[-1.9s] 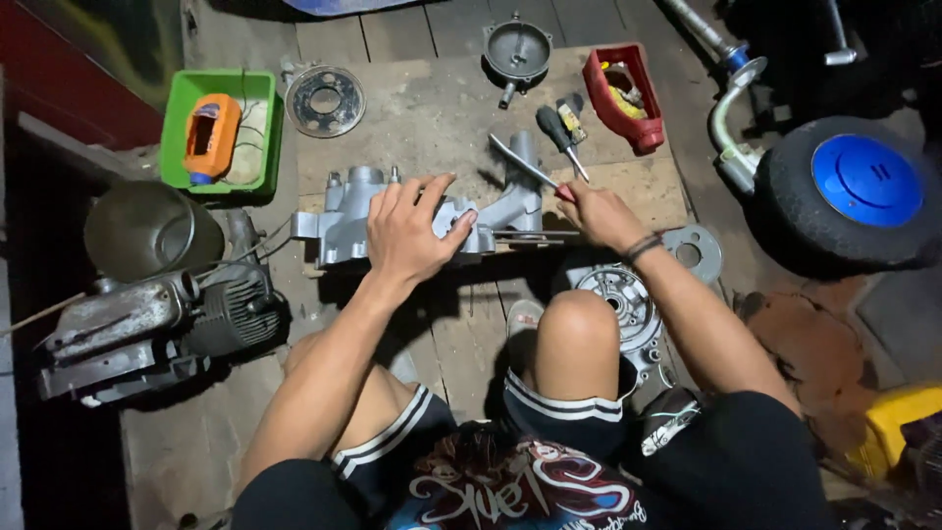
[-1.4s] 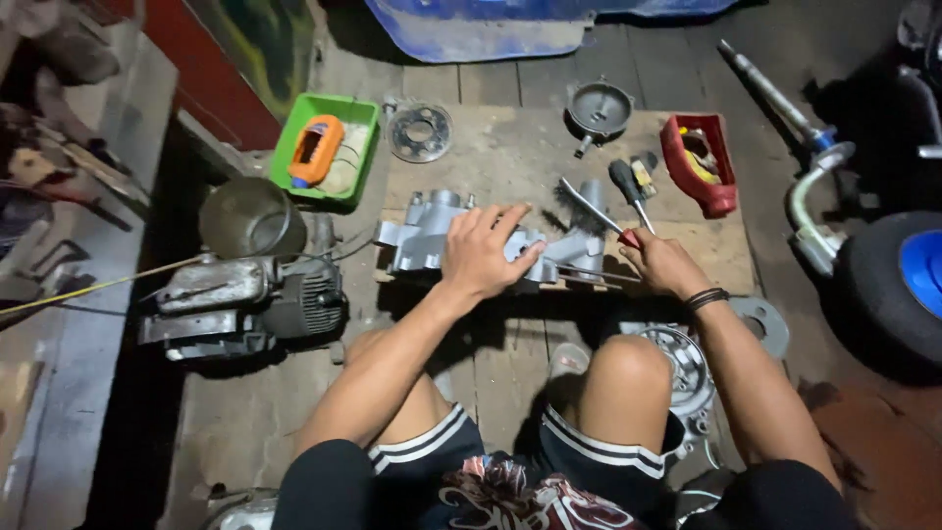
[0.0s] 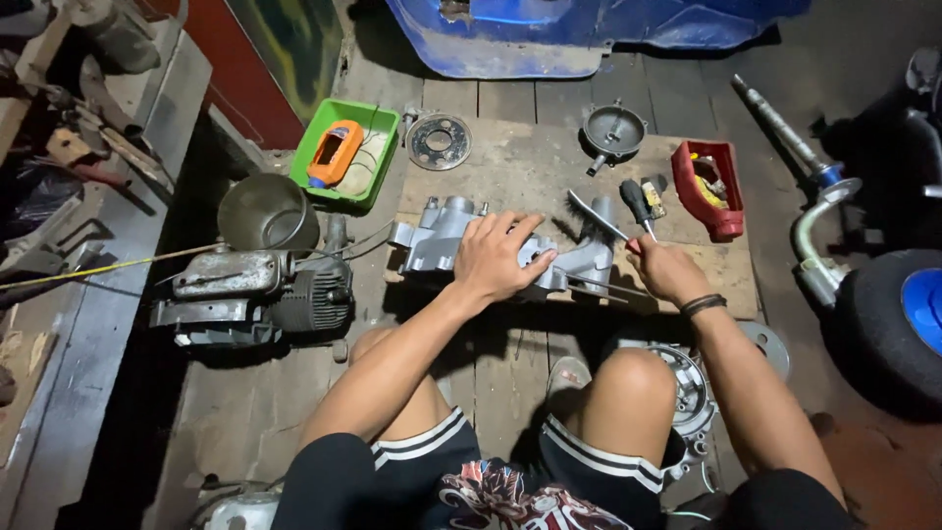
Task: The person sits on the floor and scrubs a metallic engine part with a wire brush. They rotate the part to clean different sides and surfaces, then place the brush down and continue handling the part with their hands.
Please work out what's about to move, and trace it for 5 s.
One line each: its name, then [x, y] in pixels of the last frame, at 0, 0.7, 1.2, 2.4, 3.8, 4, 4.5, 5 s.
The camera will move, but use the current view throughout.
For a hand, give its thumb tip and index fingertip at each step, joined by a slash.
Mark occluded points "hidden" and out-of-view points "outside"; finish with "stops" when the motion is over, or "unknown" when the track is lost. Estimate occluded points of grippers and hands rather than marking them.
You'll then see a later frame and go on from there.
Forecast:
wire brush with red handle: [611, 227] [606, 227] [622, 234] [628, 246] [638, 252] [636, 221] [636, 241] [778, 148]
left hand: [552, 255]/[539, 219] [553, 253]/[539, 217] [554, 251]/[540, 213] [558, 256]/[544, 219] [559, 252]/[546, 218] [555, 251]/[543, 217] [560, 256]/[550, 221] [566, 293]/[548, 236]
right hand: [628, 258]/[639, 251] [628, 259]/[639, 252] [641, 270]/[653, 267] [651, 279]/[658, 274] [644, 292]/[652, 294] [638, 255]/[648, 255] [639, 275]/[648, 278] [751, 165]/[751, 152]

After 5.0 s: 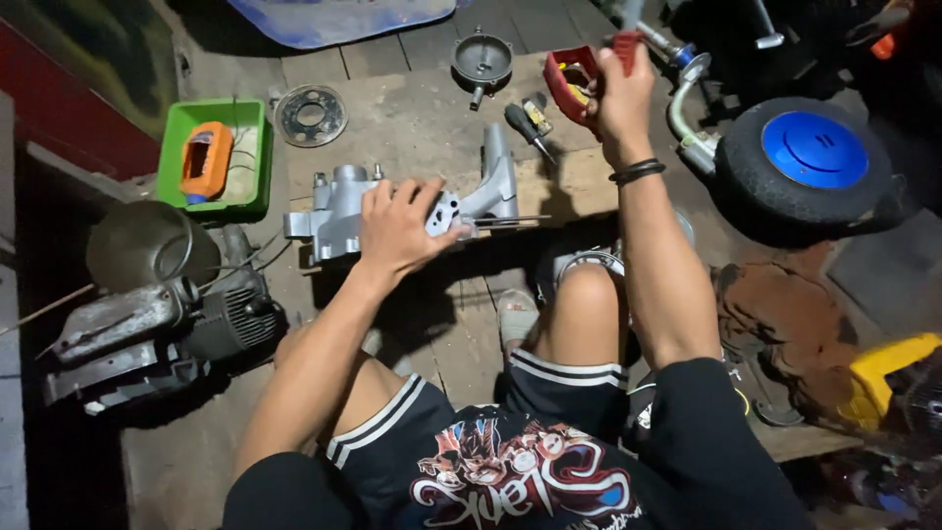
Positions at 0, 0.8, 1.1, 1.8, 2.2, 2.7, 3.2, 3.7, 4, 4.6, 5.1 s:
wire brush with red handle: [629, 32] [524, 77] [507, 77] [479, 85] [468, 79] [465, 95] [510, 66] [581, 72] [542, 109] [535, 116] [540, 127]
left hand: [470, 228]/[438, 177] [447, 248]/[456, 171] [444, 243]/[455, 165] [449, 245]/[447, 169] [451, 244]/[450, 171] [450, 243]/[444, 175] stops
right hand: [610, 56]/[607, 43] [527, 130]/[529, 117] [520, 135]/[522, 127] [480, 136]/[490, 111] [479, 135]/[491, 123] [480, 148]/[490, 132] [499, 119]/[515, 104] [564, 128]/[576, 116] [538, 155]/[549, 146] [541, 162]/[546, 156] [545, 170]/[548, 168]

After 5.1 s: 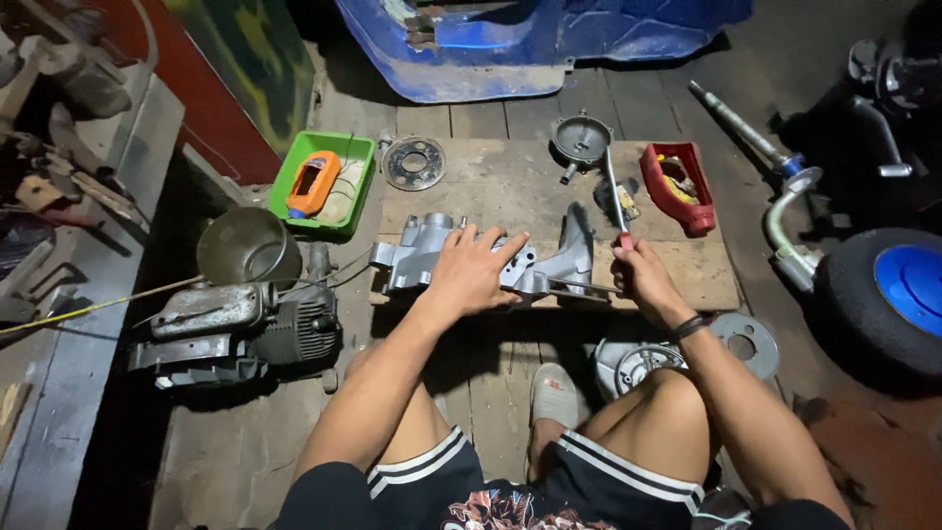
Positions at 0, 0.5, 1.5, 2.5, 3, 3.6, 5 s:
wire brush with red handle: [617, 209] [603, 209] [584, 218] [553, 219] [550, 226] [561, 235] [650, 210]
right hand: [616, 249]/[619, 247] [605, 249]/[607, 252] [584, 248]/[590, 259] [565, 254]/[570, 255] [563, 263]/[566, 249] [559, 263]/[559, 245] [639, 246]/[649, 220]

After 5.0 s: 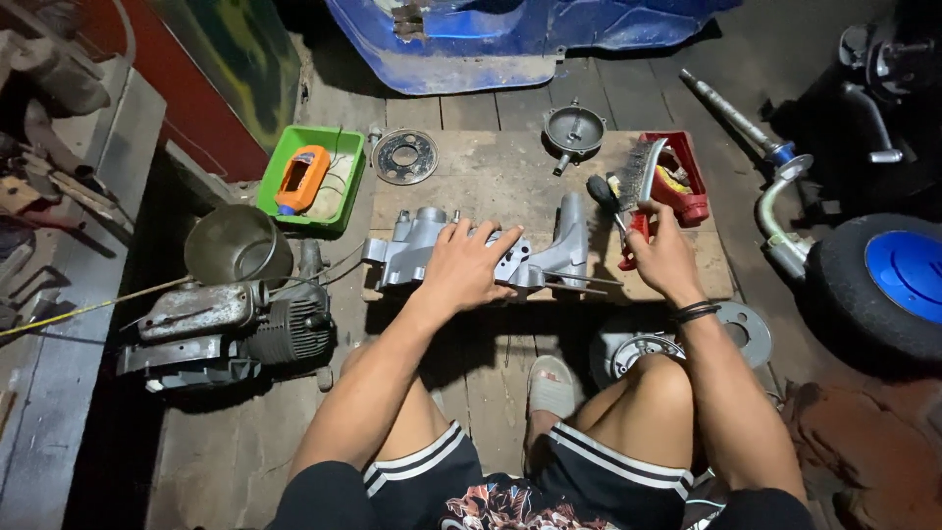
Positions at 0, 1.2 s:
wire brush with red handle: [643, 200] [661, 181]
right hand: [632, 236]/[642, 210] [653, 216]/[671, 184]

